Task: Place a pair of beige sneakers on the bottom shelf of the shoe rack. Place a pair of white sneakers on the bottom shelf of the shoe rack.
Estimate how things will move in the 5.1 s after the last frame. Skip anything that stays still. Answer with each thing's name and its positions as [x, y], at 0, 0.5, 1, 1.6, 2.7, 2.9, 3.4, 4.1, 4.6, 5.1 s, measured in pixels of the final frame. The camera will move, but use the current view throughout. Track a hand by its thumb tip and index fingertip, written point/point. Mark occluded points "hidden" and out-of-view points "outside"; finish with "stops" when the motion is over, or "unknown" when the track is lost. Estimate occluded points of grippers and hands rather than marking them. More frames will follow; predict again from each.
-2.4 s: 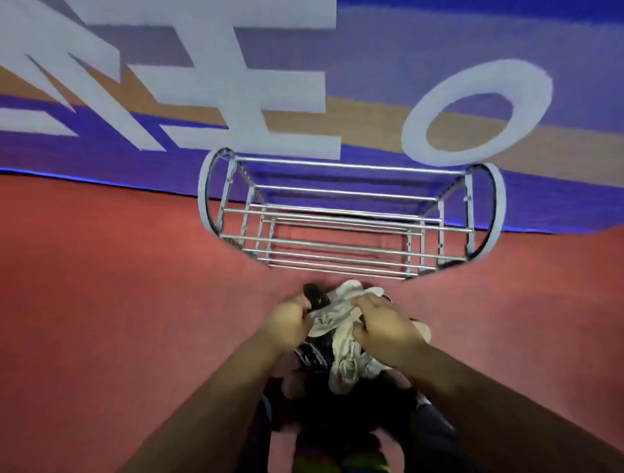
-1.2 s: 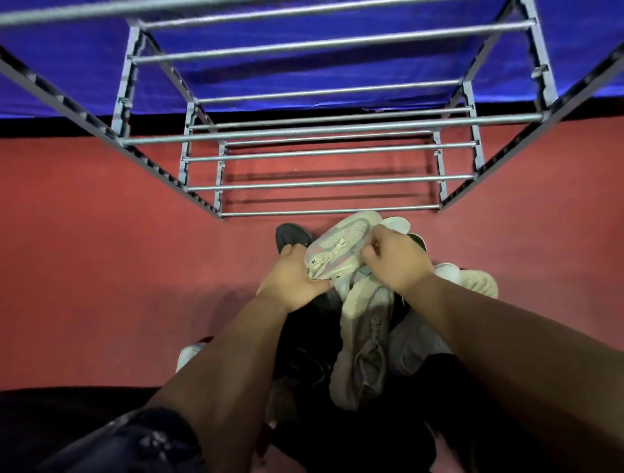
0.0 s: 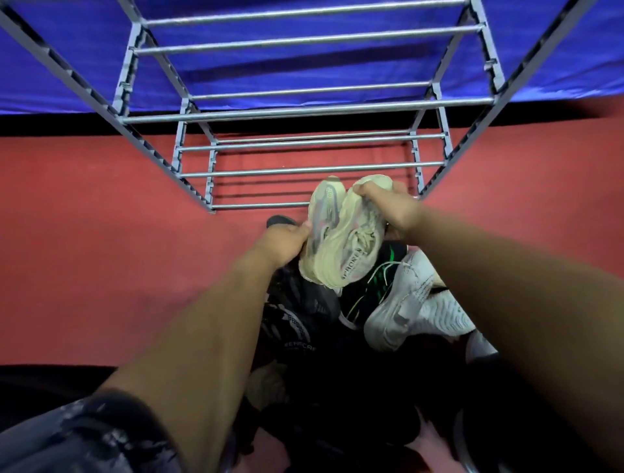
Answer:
beige sneaker: [324, 219] [302, 225] [285, 217] [281, 223] [234, 155] [232, 157] [228, 165] stops
beige sneaker: [355, 237] [326, 249] [313, 237] [315, 238] [269, 157] [266, 159] [263, 167] stops
black sneaker with orange V marks: [297, 273] [297, 273] [297, 273] [297, 273] [297, 273] [297, 273] [297, 273] [297, 273] [298, 253] [347, 233]
left hand: [311, 218]/[312, 243] [324, 238]/[305, 237] [288, 227]/[277, 236] [294, 259]/[278, 248] [245, 187]/[241, 188] [243, 190]/[239, 197] [237, 201]/[219, 193] [242, 221]/[232, 215] [276, 234]/[271, 240] [262, 308]/[259, 309]
right hand: [353, 188]/[377, 191] [327, 214]/[324, 215] [324, 228]/[324, 217] [303, 252]/[330, 244] [262, 187]/[278, 194] [250, 187]/[275, 170] [256, 204]/[268, 171] [301, 214]/[303, 213] [309, 248]/[313, 247] [336, 247]/[364, 236]

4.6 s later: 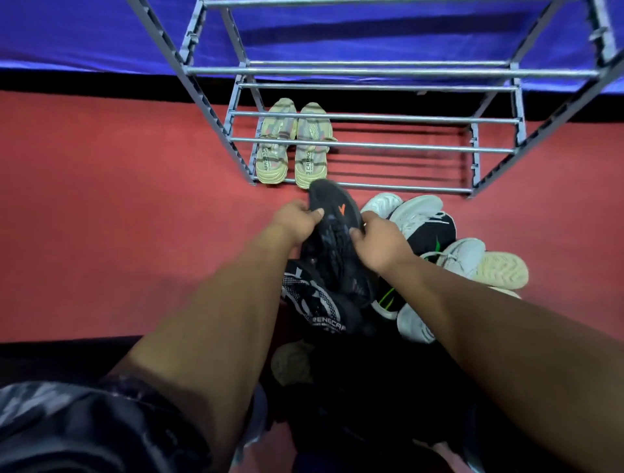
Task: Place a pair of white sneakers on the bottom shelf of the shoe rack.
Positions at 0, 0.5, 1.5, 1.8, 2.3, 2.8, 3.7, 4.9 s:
white knit sneaker: [413, 215] [413, 215] [413, 215] [413, 215] [413, 215] [413, 215] [413, 215] [396, 226]
black sneaker with orange V marks: [338, 234] [392, 217] [387, 207] [384, 209] [379, 208] [370, 217] [372, 222] [372, 222]
black sneaker with red heel strap: [312, 252] [321, 256] [309, 219] [296, 221] stops
black sneaker with green stripes: [421, 252] [421, 252] [421, 252] [421, 252] [421, 252] [421, 252] [421, 252] [414, 266]
left hand: [321, 210]/[315, 216] [297, 283]/[294, 285] [327, 250]/[300, 238] [333, 268]/[275, 231] [324, 264]/[289, 260] [325, 269]/[322, 247] [312, 303]/[306, 291] [368, 272]/[358, 237]
right hand: [355, 227]/[359, 228] [384, 230]/[414, 222] [374, 258]/[413, 210] [375, 250]/[412, 217] [371, 251]/[397, 224] [386, 248]/[404, 213] [361, 274]/[369, 278] [421, 267]/[427, 282]

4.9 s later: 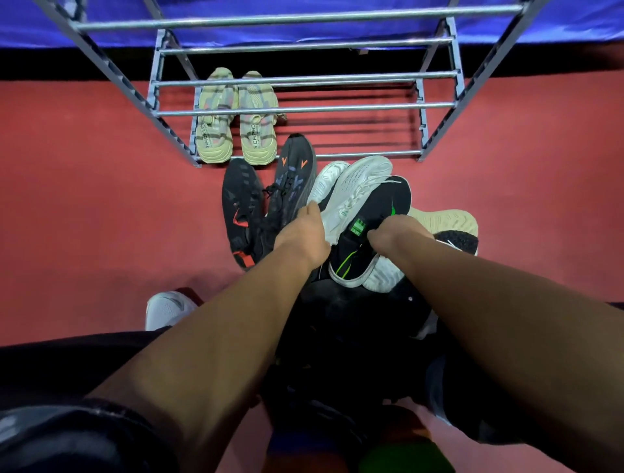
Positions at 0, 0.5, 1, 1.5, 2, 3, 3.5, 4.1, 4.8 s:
white knit sneaker: [351, 195] [339, 183] [286, 197] [271, 191] [286, 207] [291, 172] [292, 153] [276, 163] [295, 148]
white knit sneaker: [328, 182] [328, 185] [328, 187] [345, 168] [354, 202] [364, 154] [357, 150] [342, 173] [351, 158]
left hand: [324, 244]/[312, 209] [308, 184]/[306, 200] [260, 224]/[264, 232] [250, 211]/[256, 220] [266, 239]/[260, 242] [306, 220]/[284, 224] [309, 185]/[287, 184] [299, 208]/[275, 203] [324, 190]/[282, 187]
right hand: [376, 232]/[383, 246] [363, 213]/[369, 216] [332, 188]/[342, 189] [362, 135]/[371, 140] [357, 262]/[361, 243] [351, 197]/[395, 160] [369, 193]/[375, 158] [357, 209]/[353, 186] [358, 199]/[376, 172]

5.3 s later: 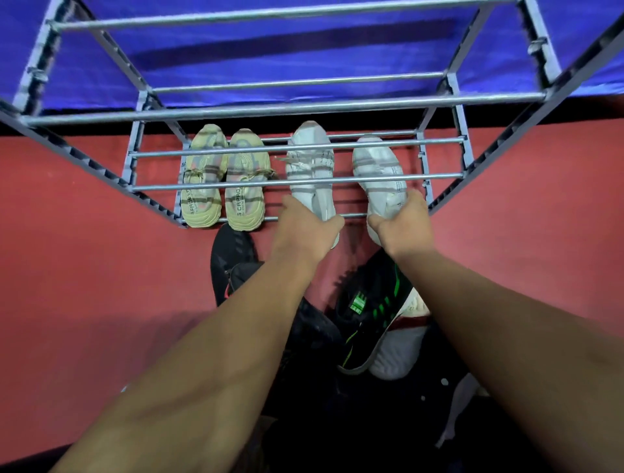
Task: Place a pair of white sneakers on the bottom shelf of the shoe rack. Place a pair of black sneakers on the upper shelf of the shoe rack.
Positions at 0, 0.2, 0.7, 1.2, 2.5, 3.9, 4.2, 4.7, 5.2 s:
white knit sneaker: [312, 173] [330, 162] [344, 167] [354, 165] [359, 170] stops
white knit sneaker: [379, 182] [385, 168] [391, 160] [398, 160] [403, 168] stops
black sneaker with orange V marks: [302, 322] [302, 322] [302, 322] [302, 322] [276, 298] [291, 283] [295, 284] [327, 272] [336, 277]
black sneaker with white pattern: [270, 371] [270, 371] [270, 371] [270, 371] [270, 371] [261, 385] [244, 397] [260, 363] [261, 361]
left hand: [337, 218]/[302, 208] [353, 202]/[328, 206] [358, 216]/[338, 200] [359, 212]/[349, 203] [252, 328]/[250, 305] [250, 411]/[230, 355] [228, 383]/[231, 365] [241, 295]/[247, 276] [340, 403]/[322, 387]
right hand: [369, 219]/[391, 199] [374, 202]/[389, 205] [384, 206]/[399, 211] [397, 204]/[411, 202] [276, 355]/[308, 307] [315, 328]/[325, 282] [331, 332]/[337, 280] [351, 315]/[367, 280] [358, 318]/[380, 284]

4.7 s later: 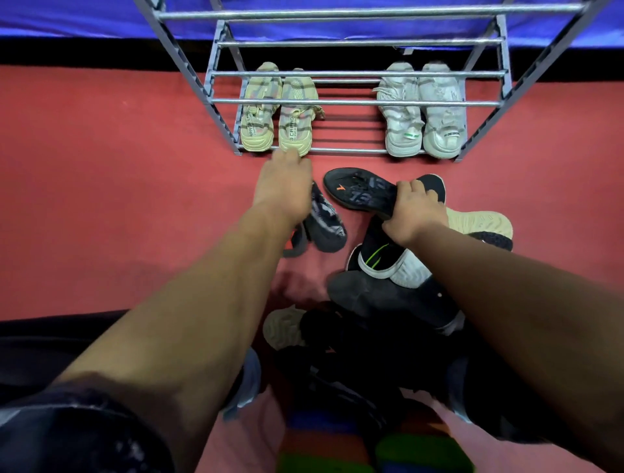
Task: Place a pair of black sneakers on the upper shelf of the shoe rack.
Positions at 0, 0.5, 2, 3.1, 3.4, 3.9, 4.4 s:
black sneaker with orange V marks: [365, 192] [374, 197] [370, 184] [397, 196] stops
black sneaker with red heel strap: [385, 297] [391, 298] [293, 198] [229, 214] [231, 203] [262, 187] [327, 184]
black sneaker with white pattern: [322, 215] [326, 205] [326, 205] [299, 191] [305, 188] [349, 180] [351, 169]
left hand: [298, 189]/[302, 177] [369, 290]/[353, 283] [288, 233]/[291, 218] [265, 244]/[225, 243] [262, 232]/[227, 233] [283, 234]/[246, 214] [321, 241]/[316, 206]
right hand: [384, 224]/[400, 198] [390, 227]/[411, 203] [372, 211]/[376, 199] [318, 237]/[336, 194] [314, 230]/[346, 189] [333, 215]/[375, 200] [347, 200]/[358, 199]

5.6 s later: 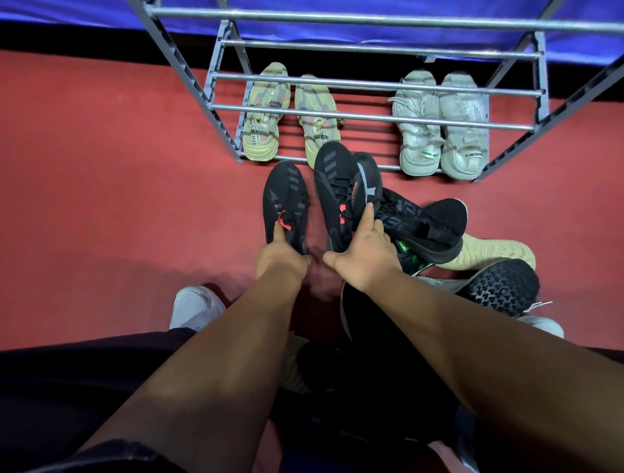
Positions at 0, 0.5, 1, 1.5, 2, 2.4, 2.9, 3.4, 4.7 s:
black sneaker with orange V marks: [414, 224] [414, 224] [414, 224] hidden hidden hidden hidden [397, 212] [417, 221]
black sneaker with red heel strap: [286, 210] [271, 232] [203, 109] [220, 52] [244, 33] [248, 42] [246, 48] stops
black sneaker with red heel strap: [337, 195] [349, 186] [324, 78] [330, 88] [326, 58] [316, 53] [307, 51] stops
black sneaker with white pattern: [368, 187] [368, 187] [368, 187] [368, 187] [368, 187] [368, 187] [368, 187] [357, 203] [348, 230]
left hand: [312, 257]/[282, 222] [304, 260]/[282, 253] [252, 172]/[218, 172] [251, 128]/[226, 141] [265, 90]/[228, 89] [272, 117]/[228, 82] [258, 126]/[214, 97] [352, 246]/[324, 232] [314, 295]/[306, 294]
right hand: [325, 253]/[373, 203] [340, 230]/[389, 182] [329, 170]/[365, 116] [314, 127]/[344, 95] [302, 94]/[354, 60] [288, 114]/[339, 54] [305, 114]/[332, 74] [399, 248]/[412, 234] [418, 251]/[443, 224]

